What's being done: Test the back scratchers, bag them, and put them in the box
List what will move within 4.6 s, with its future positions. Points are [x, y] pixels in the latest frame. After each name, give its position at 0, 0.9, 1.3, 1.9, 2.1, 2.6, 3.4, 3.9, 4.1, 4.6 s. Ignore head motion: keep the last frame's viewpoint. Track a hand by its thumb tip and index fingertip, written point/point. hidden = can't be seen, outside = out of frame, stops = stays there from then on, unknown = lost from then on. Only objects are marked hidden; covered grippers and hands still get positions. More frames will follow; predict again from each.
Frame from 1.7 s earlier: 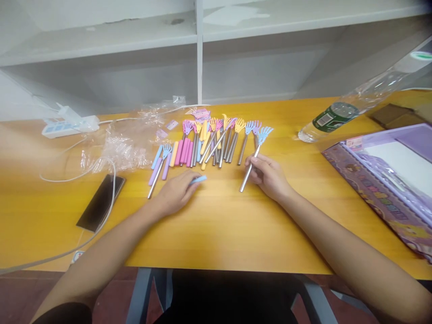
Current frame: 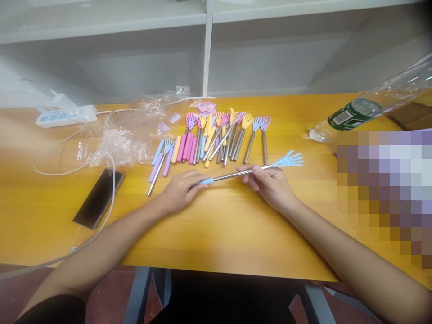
blue-claw telescopic back scratcher: [260, 168] [246, 172] [237, 182] [232, 188] [228, 190] [241, 176] [237, 184] [234, 187] stops
light blue handle sleeve: [205, 182] [204, 178] [206, 183] [209, 188] [211, 191] [204, 176] [209, 183] [211, 186] stops
left hand: [207, 185]/[212, 182] [202, 181]/[206, 177] [204, 185]/[206, 181] [207, 191]/[208, 187] [209, 195]/[210, 189] [201, 179]/[201, 177] [204, 185]/[208, 181] [205, 187]/[209, 184] stops
right hand: [252, 166]/[246, 181] [250, 178]/[246, 167] [242, 184]/[239, 180] [239, 189]/[233, 186] [234, 193]/[230, 190] [249, 179]/[248, 180] [244, 186]/[242, 186] [241, 189]/[238, 190] stops

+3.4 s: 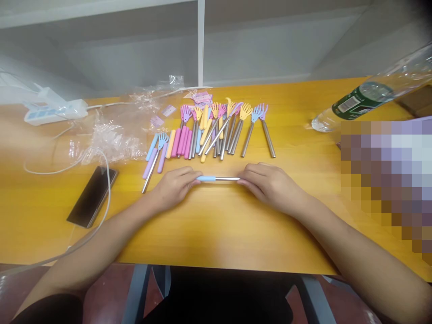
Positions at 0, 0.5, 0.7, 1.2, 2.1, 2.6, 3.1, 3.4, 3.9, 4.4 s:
blue-claw telescopic back scratcher: [234, 179] [230, 182] [230, 183] [229, 183] [232, 180] [229, 183] [218, 185] [220, 188] [235, 173] [243, 165]
light blue handle sleeve: [205, 179] [206, 182] [207, 183] [207, 183] [205, 183] [205, 184] [197, 194] hidden hidden hidden
left hand: [198, 181]/[203, 177] [200, 183]/[205, 180] [201, 184]/[205, 180] [201, 185]/[206, 181] [200, 186]/[203, 183] [202, 188]/[204, 186] [205, 195]/[202, 194] [209, 198]/[204, 197] [202, 190]/[195, 193] [199, 184]/[192, 187]
right hand: [240, 181]/[238, 181] [237, 185]/[234, 185] [236, 185]/[233, 185] [235, 186]/[232, 186] [237, 179]/[234, 182] [233, 183]/[231, 187] [230, 179]/[221, 177] [229, 179]/[221, 189] [258, 155]/[247, 164] [281, 139]/[270, 151]

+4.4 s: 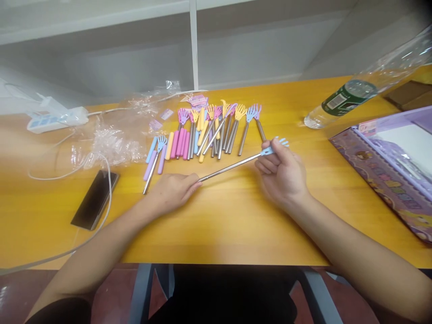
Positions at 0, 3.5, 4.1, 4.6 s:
blue-claw telescopic back scratcher: [240, 163] [288, 152] [245, 163] [243, 166]
left hand: [198, 183]/[191, 186] [197, 178]/[198, 176] stops
right hand: [273, 137]/[264, 148] [381, 122]/[352, 128] [293, 139]/[269, 153] [292, 144]/[264, 156]

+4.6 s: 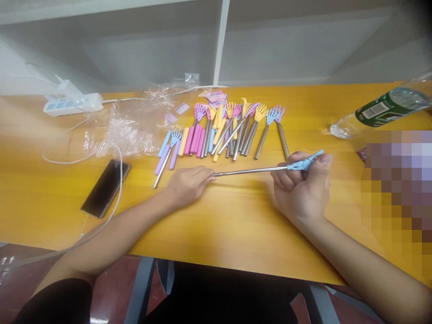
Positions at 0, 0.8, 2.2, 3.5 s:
blue-claw telescopic back scratcher: [265, 169] [234, 181] [238, 187] [257, 162]
left hand: [213, 178]/[212, 176] [219, 186]/[217, 183] [220, 192]/[216, 192] [212, 178]/[208, 180]
right hand: [330, 152]/[290, 162] [247, 175]/[230, 184] [247, 177]/[254, 194] [297, 140]/[309, 163]

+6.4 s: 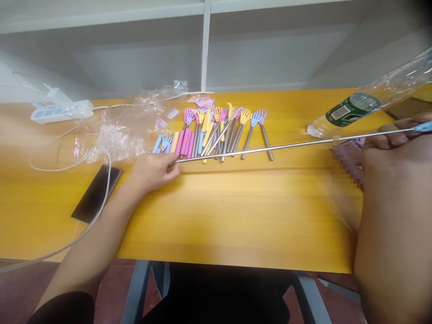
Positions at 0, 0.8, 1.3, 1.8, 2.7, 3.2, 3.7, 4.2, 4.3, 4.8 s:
blue-claw telescopic back scratcher: [297, 145] [276, 143] [279, 142] [272, 146] [256, 152] [250, 157] [243, 162] [241, 164] stops
left hand: [172, 164]/[169, 167] [156, 158]/[155, 163] [159, 157]/[157, 166] [169, 161]/[165, 168] [191, 173]/[190, 174] [193, 176]/[194, 174] [197, 179]/[198, 177] [197, 179]/[198, 178] stops

